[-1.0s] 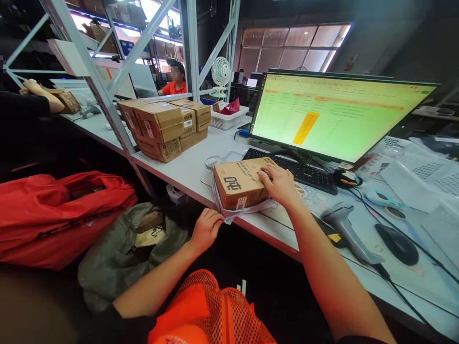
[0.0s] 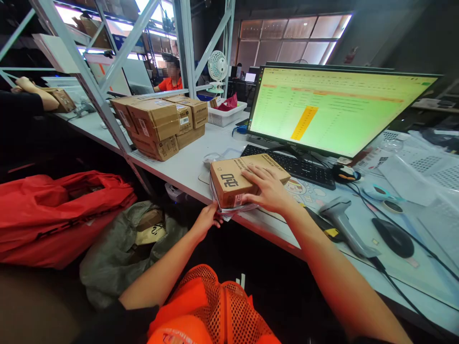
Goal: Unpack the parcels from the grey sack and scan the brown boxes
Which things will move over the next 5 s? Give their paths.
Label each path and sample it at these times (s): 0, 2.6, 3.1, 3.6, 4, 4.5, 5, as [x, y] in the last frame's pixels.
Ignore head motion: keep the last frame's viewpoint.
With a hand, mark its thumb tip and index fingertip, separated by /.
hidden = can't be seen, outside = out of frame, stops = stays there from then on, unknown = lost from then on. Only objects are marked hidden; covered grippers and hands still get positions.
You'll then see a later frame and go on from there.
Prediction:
grey barcode scanner: [346, 226] [346, 226] [346, 226] [346, 226] [340, 215] [303, 205] [291, 207]
left hand: [219, 198]/[223, 211] [252, 171]/[250, 158] [258, 172]/[255, 159] [253, 167]/[253, 159] stops

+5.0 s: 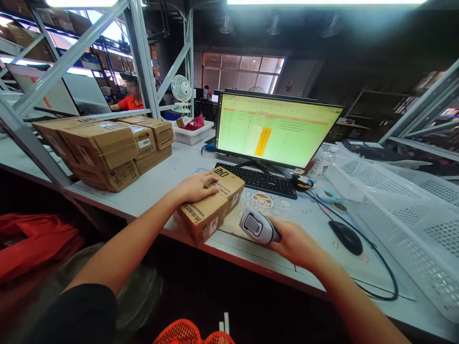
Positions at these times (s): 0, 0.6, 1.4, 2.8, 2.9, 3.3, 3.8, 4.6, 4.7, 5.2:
taped pair of brown cardboard boxes: [212, 202] [211, 203] [213, 199] [211, 203] [211, 203] [211, 203] [213, 200] [206, 199] [203, 200] [198, 202]
grey barcode scanner: [261, 228] [244, 261] [253, 251] hidden hidden [304, 224] [303, 207] [227, 169] [221, 177] [212, 183]
left hand: [219, 188]/[219, 181] [219, 189]/[219, 180] [218, 188]/[218, 179] [215, 181]/[206, 173] [215, 181]/[206, 173] [215, 181]/[207, 173] [204, 174]/[203, 165] [215, 227]/[217, 225] [215, 226]/[218, 225] [211, 226]/[215, 225]
right hand: [267, 240]/[263, 232] [257, 266]/[250, 257] [265, 257]/[255, 248] [273, 185]/[269, 180] [271, 185]/[269, 180] [290, 191]/[290, 185] [301, 219]/[306, 222] [225, 183]/[240, 184] [220, 192]/[236, 190] [213, 200]/[228, 198]

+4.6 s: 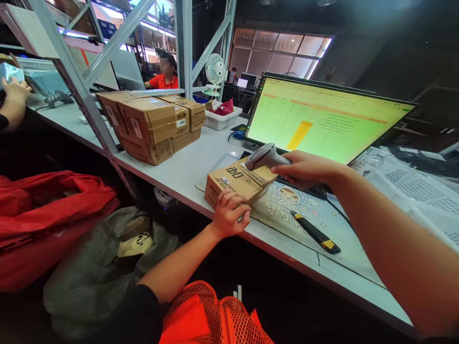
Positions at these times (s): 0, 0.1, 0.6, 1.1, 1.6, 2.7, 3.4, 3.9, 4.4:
grey barcode scanner: [269, 159] [263, 166] [253, 170] [331, 207] [334, 232] stops
black computer mouse: [384, 246] [384, 246] [384, 246] [384, 246] [373, 236] stops
right hand: [267, 173]/[282, 175] [263, 180]/[277, 181] [257, 187]/[269, 187] [325, 215]/[330, 214] [358, 229]/[371, 224] [368, 234]/[368, 229] stops

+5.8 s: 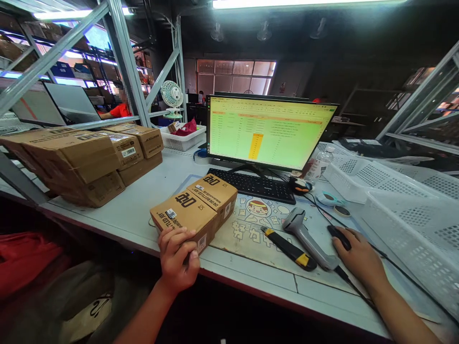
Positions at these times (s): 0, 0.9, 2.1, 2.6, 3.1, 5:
taped pair of brown cardboard boxes: [195, 208] [207, 210] [121, 119] [116, 119] [109, 120] [109, 120]
black computer mouse: [340, 238] hidden hidden hidden [314, 218] hidden
left hand: [191, 249]/[197, 249] [183, 256]/[159, 234] [72, 83]/[83, 96] [69, 90]/[70, 99] [142, 162]/[151, 157] [227, 189]/[223, 182]
right hand: [334, 235]/[333, 228] [225, 191]/[224, 192] unknown

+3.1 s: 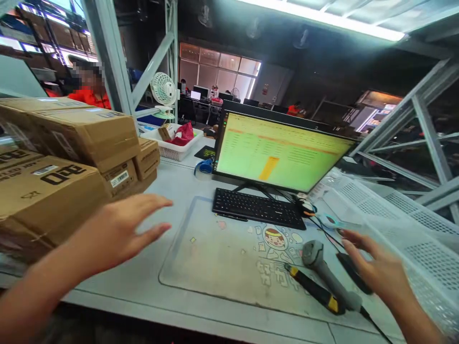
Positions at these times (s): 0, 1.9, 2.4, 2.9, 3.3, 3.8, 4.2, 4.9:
black computer mouse: [353, 271] hidden [345, 264] stops
left hand: [164, 227]/[166, 205] [239, 217]/[232, 205] stops

